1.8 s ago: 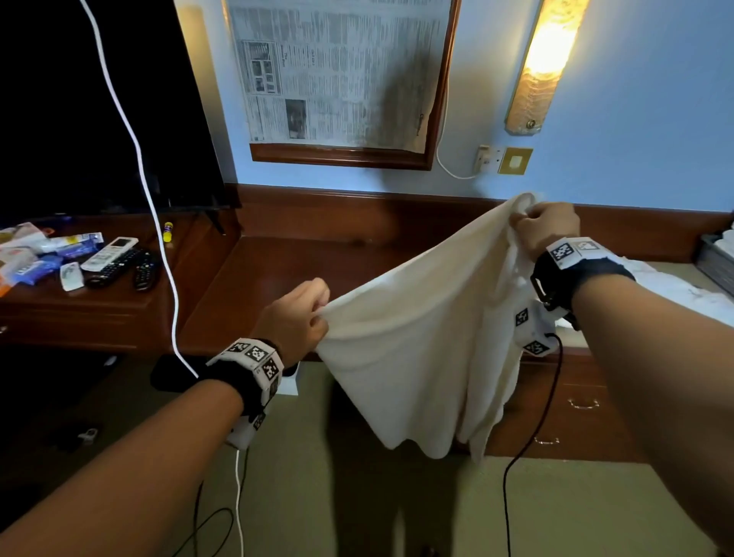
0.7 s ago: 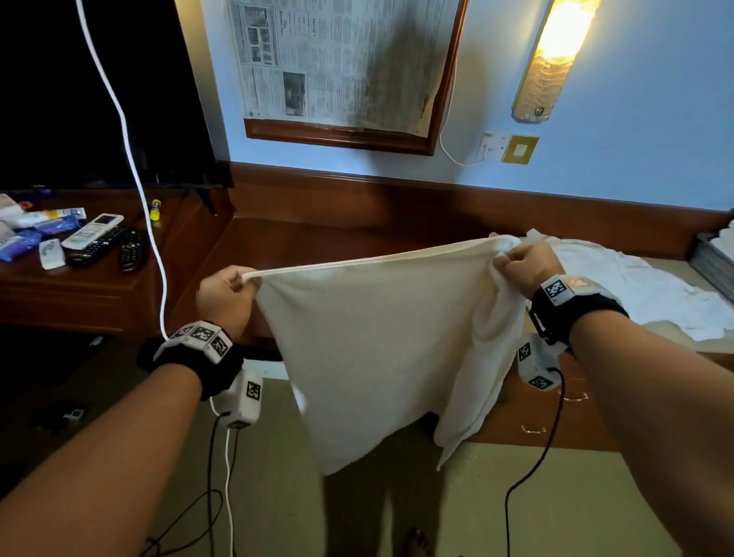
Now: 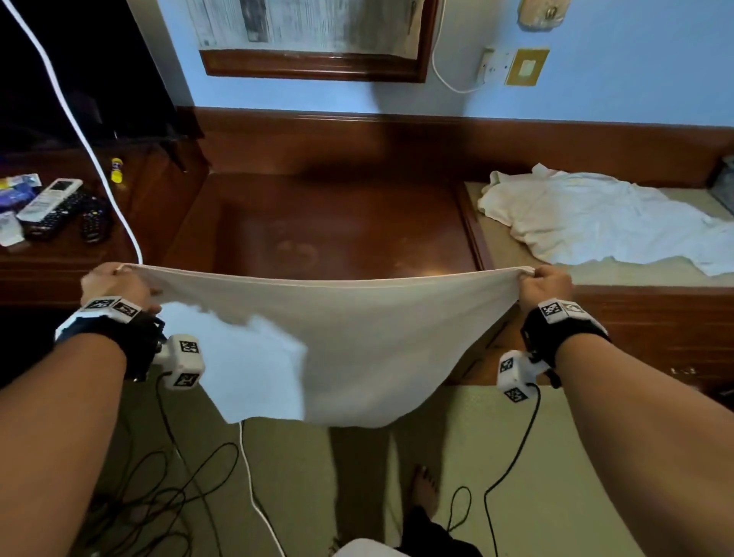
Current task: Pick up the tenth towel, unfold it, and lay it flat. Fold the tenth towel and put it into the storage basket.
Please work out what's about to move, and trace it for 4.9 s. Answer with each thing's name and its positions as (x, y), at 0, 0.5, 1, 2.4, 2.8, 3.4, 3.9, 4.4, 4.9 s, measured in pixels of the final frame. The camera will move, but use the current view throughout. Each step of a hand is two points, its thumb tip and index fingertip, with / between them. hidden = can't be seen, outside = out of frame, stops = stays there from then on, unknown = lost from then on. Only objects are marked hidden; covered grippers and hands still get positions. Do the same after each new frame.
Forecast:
white hotel towel with gold lettering: (338, 345) (326, 274) (346, 208) (343, 233) (341, 231) (335, 223) (334, 226) (335, 218) (339, 231)
left hand: (123, 272)/(140, 276) (130, 197)/(136, 189) (221, 117)/(214, 127) (309, 224)/(296, 211) (305, 235)/(295, 220) (304, 251)/(292, 234) (310, 276)/(300, 262) (312, 290)/(299, 265) (254, 328)/(274, 299)
right hand: (524, 274)/(519, 281) (521, 207)/(522, 194) (468, 141)/(469, 138) (399, 226)/(409, 214) (401, 237)/(411, 223) (401, 250)/(410, 236) (454, 271)/(460, 273) (400, 281)/(410, 255) (442, 299)/(431, 292)

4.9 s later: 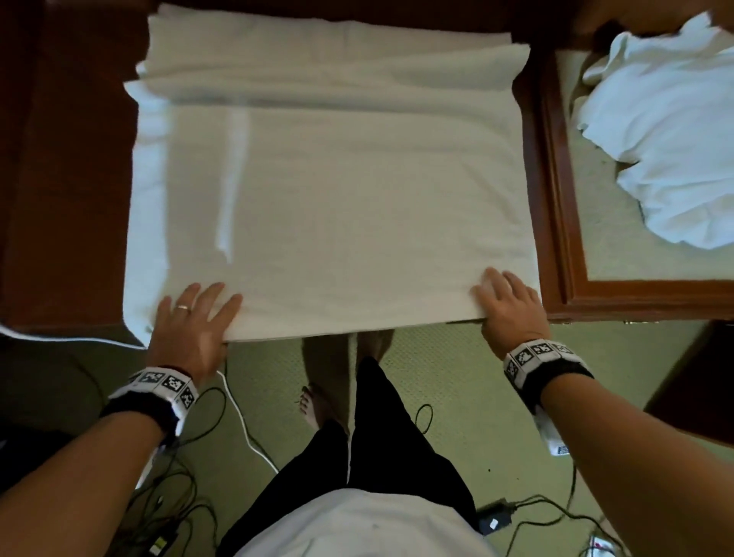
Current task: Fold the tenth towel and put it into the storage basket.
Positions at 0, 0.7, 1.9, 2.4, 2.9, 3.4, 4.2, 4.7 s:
white hotel towel with gold lettering: (330, 178) (338, 187) (333, 185) (330, 183) (340, 185) (339, 189) (347, 172) (341, 178)
left hand: (204, 363)/(228, 308) (144, 217)/(151, 231) (304, 270)/(286, 226) (312, 267)/(292, 222) (210, 239)/(184, 198) (250, 122)/(237, 122) (237, 46)/(230, 32) (192, 90)/(173, 78)
right hand: (500, 316)/(481, 295) (540, 215)/(524, 222) (327, 269)/(328, 228) (461, 222)/(478, 192) (385, 252)/(396, 210) (432, 148)/(435, 133) (453, 58)/(457, 54) (483, 92)/(492, 97)

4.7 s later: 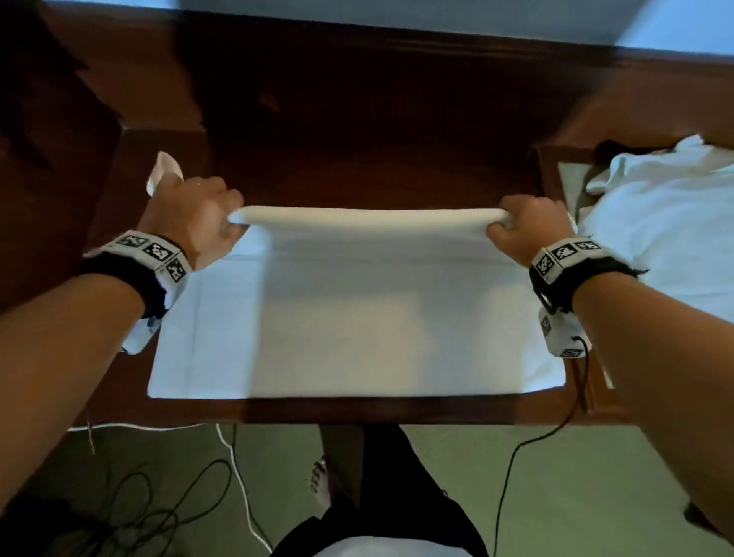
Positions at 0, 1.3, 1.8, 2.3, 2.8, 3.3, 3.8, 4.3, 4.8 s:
white hotel towel with gold lettering: (361, 299) (351, 328) (357, 328) (361, 336) (346, 331) (347, 327) (341, 330) (341, 334) (471, 255)
left hand: (235, 224)/(221, 217) (255, 409)/(271, 365) (220, 409)/(253, 361) (222, 388)/(200, 343) (335, 351)/(314, 309) (356, 344)/(335, 300) (351, 351)/(326, 305) (349, 357)/(322, 319) (337, 358)/(330, 342)
right hand: (492, 225)/(500, 227) (549, 409)/(521, 363) (455, 407)/(434, 377) (397, 393)/(405, 349) (408, 348)/(414, 308) (437, 319)/(443, 283) (521, 371)/(531, 343) (518, 346)/(526, 342) (602, 148)/(615, 131)

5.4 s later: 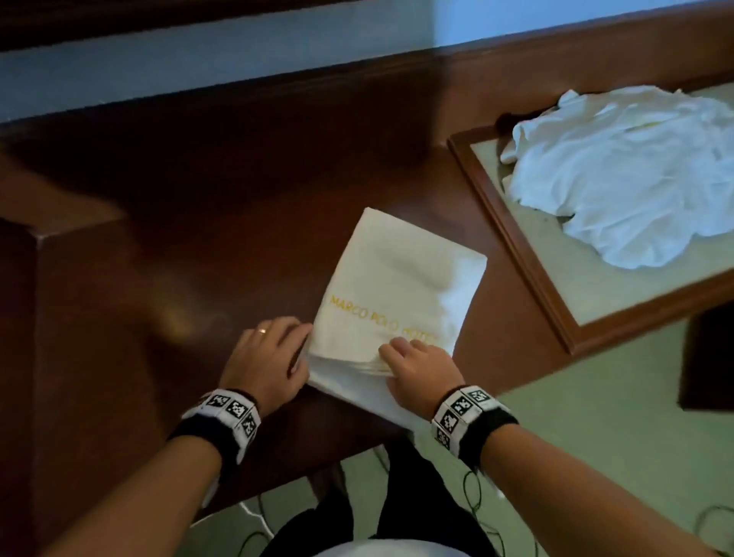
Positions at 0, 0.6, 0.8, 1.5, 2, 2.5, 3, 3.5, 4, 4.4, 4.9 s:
white hotel towel with gold lettering: (396, 299) (409, 298) (405, 311) (404, 333) (405, 329) (412, 316) (408, 332) (486, 351) outside outside outside
left hand: (302, 363)/(303, 332) (339, 348)/(345, 335) (334, 380)/(337, 370) (360, 432)/(348, 408) (366, 370)/(357, 319) (383, 291)/(361, 253) (381, 357)/(341, 354) (452, 329)/(418, 310) outside outside outside
right hand: (398, 386)/(390, 360) (456, 377)/(449, 359) (453, 411)/(449, 391) (452, 436)/(458, 422) (446, 378)/(461, 343) (449, 295)/(465, 267) (432, 363)/(462, 367) (513, 343)/(533, 348) outside outside outside

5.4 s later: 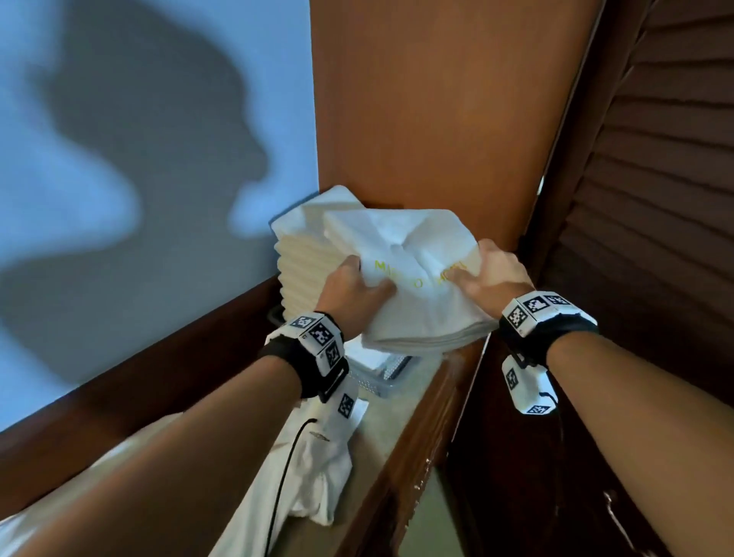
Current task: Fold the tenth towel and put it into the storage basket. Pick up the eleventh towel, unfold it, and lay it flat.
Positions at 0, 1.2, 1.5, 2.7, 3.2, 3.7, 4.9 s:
white hotel towel with gold lettering: (411, 273) (408, 159) (393, 166) (94, 404) stops
white hotel towel with gold lettering: (281, 482) (281, 482) (281, 482) (281, 482) (281, 482) outside hidden
left hand: (393, 280)/(372, 279) (343, 213)/(320, 217) (333, 218)/(314, 200) (209, 328)/(194, 332) outside outside unknown
right hand: (448, 270)/(475, 262) (378, 220)/(380, 202) (351, 229)/(348, 219) (299, 288)/(313, 295) (173, 477)/(191, 479) (110, 515)/(128, 488) unknown

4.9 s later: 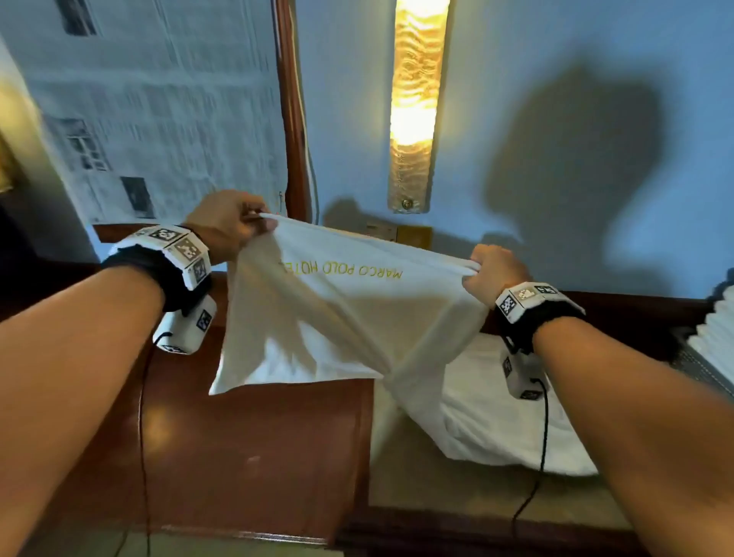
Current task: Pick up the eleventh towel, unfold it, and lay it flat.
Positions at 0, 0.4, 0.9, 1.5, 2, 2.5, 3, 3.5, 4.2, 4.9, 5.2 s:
white hotel towel with gold lettering: (367, 316) (358, 375) (337, 348) (344, 337) (309, 352) (303, 357) (338, 360) (382, 356) (273, 413) outside outside
left hand: (278, 223)/(265, 228) (347, 303)/(334, 289) (295, 248)/(297, 260) (327, 207)/(322, 229) (273, 206)/(284, 219) (290, 209)/(292, 226) (336, 230)/(344, 244) (358, 204)/(354, 236) (211, 202)/(232, 233) outside outside
right hand: (469, 277)/(470, 273) (360, 265)/(358, 259) (389, 252)/(401, 245) (379, 253)/(386, 262) (369, 220)/(370, 223) (326, 291)/(341, 304) (365, 236)/(360, 243) (467, 340)/(466, 355) (262, 259)/(269, 283) (57, 393)/(38, 386) outside

